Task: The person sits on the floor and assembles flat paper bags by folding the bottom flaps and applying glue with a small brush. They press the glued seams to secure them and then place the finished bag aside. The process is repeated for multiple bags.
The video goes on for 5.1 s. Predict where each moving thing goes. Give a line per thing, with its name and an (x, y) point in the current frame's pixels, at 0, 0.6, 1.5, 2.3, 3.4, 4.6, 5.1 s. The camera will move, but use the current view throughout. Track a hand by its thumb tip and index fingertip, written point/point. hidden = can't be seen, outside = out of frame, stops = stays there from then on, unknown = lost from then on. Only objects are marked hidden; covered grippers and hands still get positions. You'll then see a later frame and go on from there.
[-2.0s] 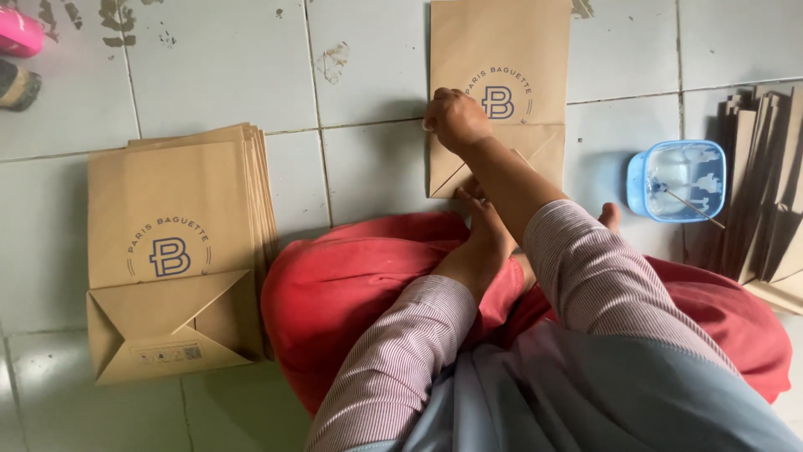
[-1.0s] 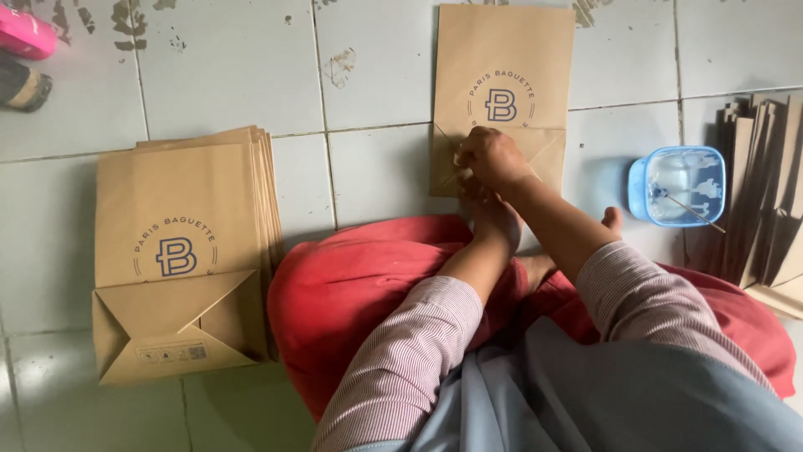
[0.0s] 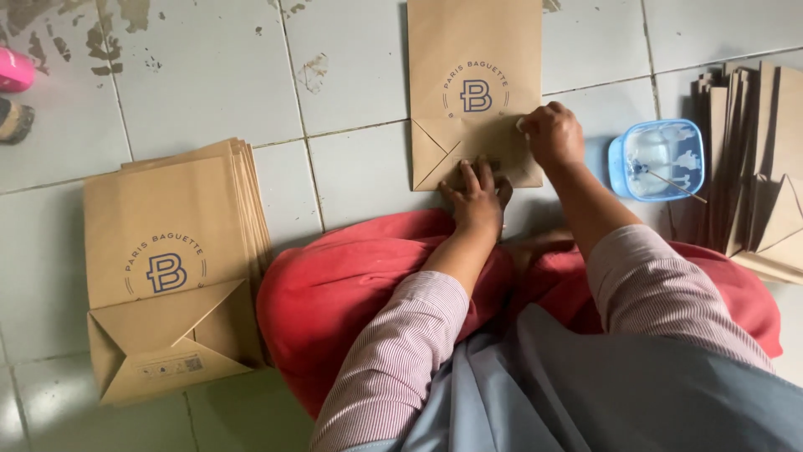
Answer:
brown Paris Baguette paper bag: (476, 90) (487, 88) (483, 92) (447, 170) (482, 182) (544, 253) (547, 286)
small crumpled white rag: (521, 124) (533, 176) (405, 207) (636, 178) stops
left hand: (499, 218)/(506, 183) (504, 223)/(510, 176) (503, 220)/(493, 185) (472, 190)/(448, 152) (418, 177)/(418, 173) (478, 237)/(443, 203) (471, 268)/(443, 232)
right hand: (527, 126)/(528, 124) (539, 173)/(535, 174) (403, 207)/(401, 199) (508, 188)/(520, 173) (476, 222)/(476, 202) (576, 220)/(581, 204) (592, 240)/(591, 231)

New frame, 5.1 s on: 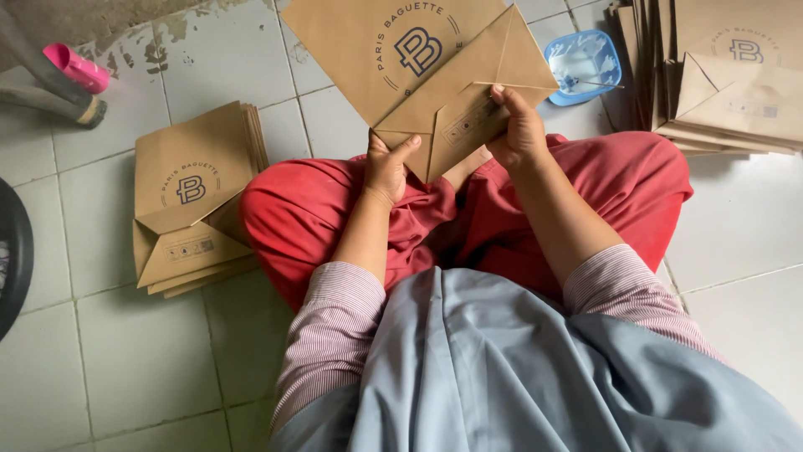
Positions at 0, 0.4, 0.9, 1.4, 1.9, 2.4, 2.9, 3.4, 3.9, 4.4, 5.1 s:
brown Paris Baguette paper bag: (420, 60) (489, 91) (796, 9) (718, 45) stops
brown Paris Baguette paper bag: (192, 192) (192, 192) (192, 192) (192, 192) (192, 192) (192, 192) (210, 181) (176, 186) (388, 82) (475, 10) outside
left hand: (417, 139)/(394, 116) (447, 116)/(429, 98) (623, 101)/(614, 69) (600, 106)/(594, 86) (510, 84)/(503, 67) (297, 148)/(265, 114) (193, 241)/(177, 248) (127, 261)/(126, 279) (338, 171)/(295, 155) (426, 120)/(405, 87) (414, 94)/(414, 82)
right hand: (495, 89)/(496, 86) (533, 79)/(532, 72) outside/(786, 88) (769, 105)/outside (509, 154)/(519, 90) (426, 138)/(418, 136) (343, 131)/(332, 131) (328, 150)/(317, 147) (462, 96)/(453, 73) (548, 34)/(542, 10) (534, 39)/(555, 4)

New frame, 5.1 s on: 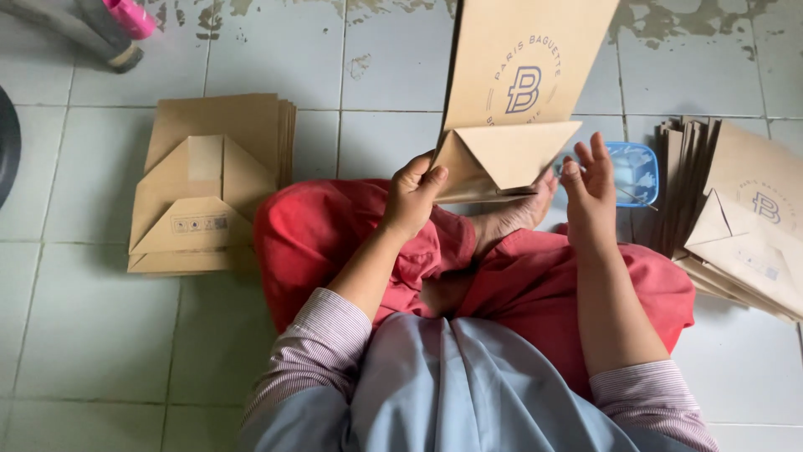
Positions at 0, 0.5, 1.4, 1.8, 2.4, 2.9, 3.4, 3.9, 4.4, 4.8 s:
brown Paris Baguette paper bag: (522, 93) (567, 101) (528, 112) (474, 113) (472, 121) (476, 123) (476, 125) (481, 119) (480, 119) (475, 113)
left hand: (444, 171)/(448, 160) (474, 187)/(477, 178) (458, 172)/(468, 151) (435, 125)/(427, 98) (446, 158)/(438, 166) (452, 197)/(469, 166) (460, 181)/(458, 150) (456, 182)/(456, 154) (449, 172)/(452, 142) (432, 144)/(437, 107)
right hand: (574, 164)/(602, 138) (499, 188)/(516, 157) (481, 190)/(504, 145) (530, 130)/(549, 107) (486, 172)/(491, 164) (475, 184)/(477, 175) (477, 186)/(482, 171) (492, 143)/(498, 110) (487, 144)/(497, 109) (476, 149)/(497, 119)

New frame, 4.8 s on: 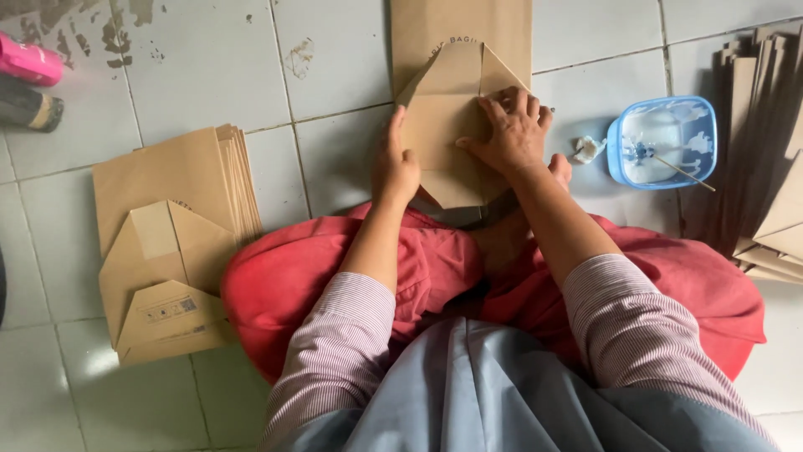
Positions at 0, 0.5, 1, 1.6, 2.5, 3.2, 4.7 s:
brown Paris Baguette paper bag: (460, 78) (464, 81) (466, 81) (471, 85) (479, 87) stops
small thin glue brush: (683, 172) (683, 172) (683, 172) (683, 172) (661, 153) (649, 147) (457, 133)
left hand: (405, 153)/(402, 105) (389, 134)/(380, 126) (381, 132)/(381, 130) (399, 135)/(394, 134) (416, 141)/(419, 137) (413, 142)/(419, 133) (423, 146)/(424, 132)
right hand: (462, 147)/(483, 101) (461, 148)/(474, 110) (452, 164)/(453, 120) (440, 177)/(428, 147) (665, 156)/(685, 153) (656, 141)/(669, 148) (472, 133)/(476, 135)

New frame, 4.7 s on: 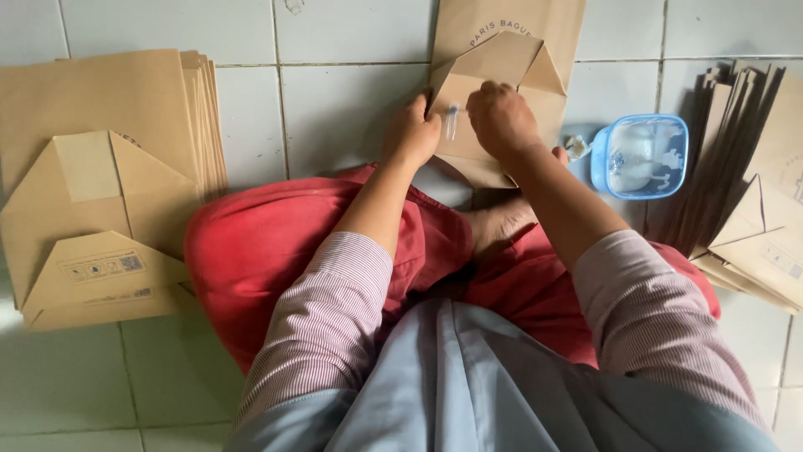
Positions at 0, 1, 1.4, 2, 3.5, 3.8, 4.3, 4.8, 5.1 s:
brown Paris Baguette paper bag: (504, 63) (509, 61) (508, 65) (507, 65) (507, 63) (510, 61) (518, 59) (517, 65) (456, 55)
small thin glue brush: (462, 109) (511, 119) (638, 154) (594, 133) (511, 117) (520, 146) (600, 142) (597, 137) (641, 156)
left hand: (435, 115)/(433, 102) (441, 119)/(439, 110) (442, 119)/(438, 113) (445, 118)/(441, 111) (443, 118)/(445, 103) (447, 130)/(451, 103) (466, 123)/(458, 89) (477, 144)/(475, 92) (470, 136)/(449, 92)
right hand: (477, 111)/(481, 114) (520, 124)/(524, 121) (655, 154)/(657, 155) (605, 141)/(605, 136) (524, 118)/(519, 118) (533, 146)/(530, 144) (611, 151)/(603, 144) (606, 149)/(603, 143) (651, 165)/(647, 161)

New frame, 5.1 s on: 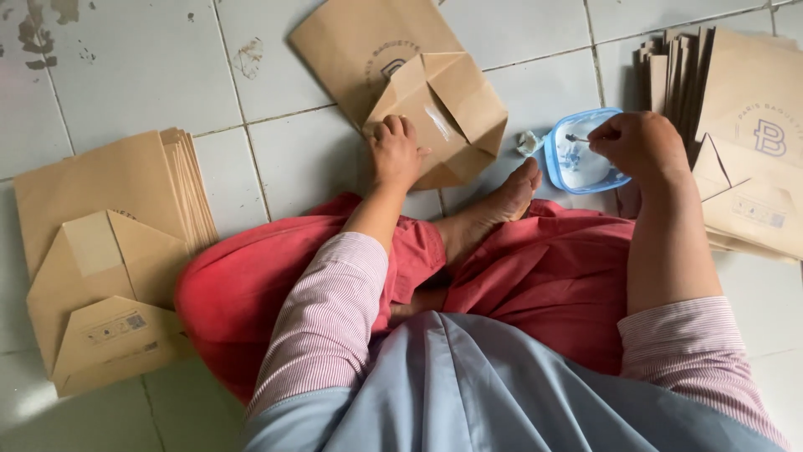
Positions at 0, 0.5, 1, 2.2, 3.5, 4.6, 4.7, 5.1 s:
brown Paris Baguette paper bag: (399, 83) (384, 106) (381, 117) (377, 125) (414, 89) stops
small thin glue brush: (582, 139) (578, 141) (581, 134) (455, 125) (580, 172) (597, 185) stops
left hand: (430, 152)/(400, 117) (429, 159)/(431, 134) (433, 165)/(414, 131) (430, 180)/(421, 92) (403, 144)/(430, 114) (402, 173)/(390, 128) (401, 175)/(390, 126) (405, 173)/(391, 118)
right hand: (596, 145)/(593, 142) (585, 145)/(583, 138) (595, 140)/(594, 138) (477, 124)/(478, 114) (591, 172)/(600, 178) (458, 153)/(444, 110) (455, 154)/(444, 109) (455, 144)/(448, 121)

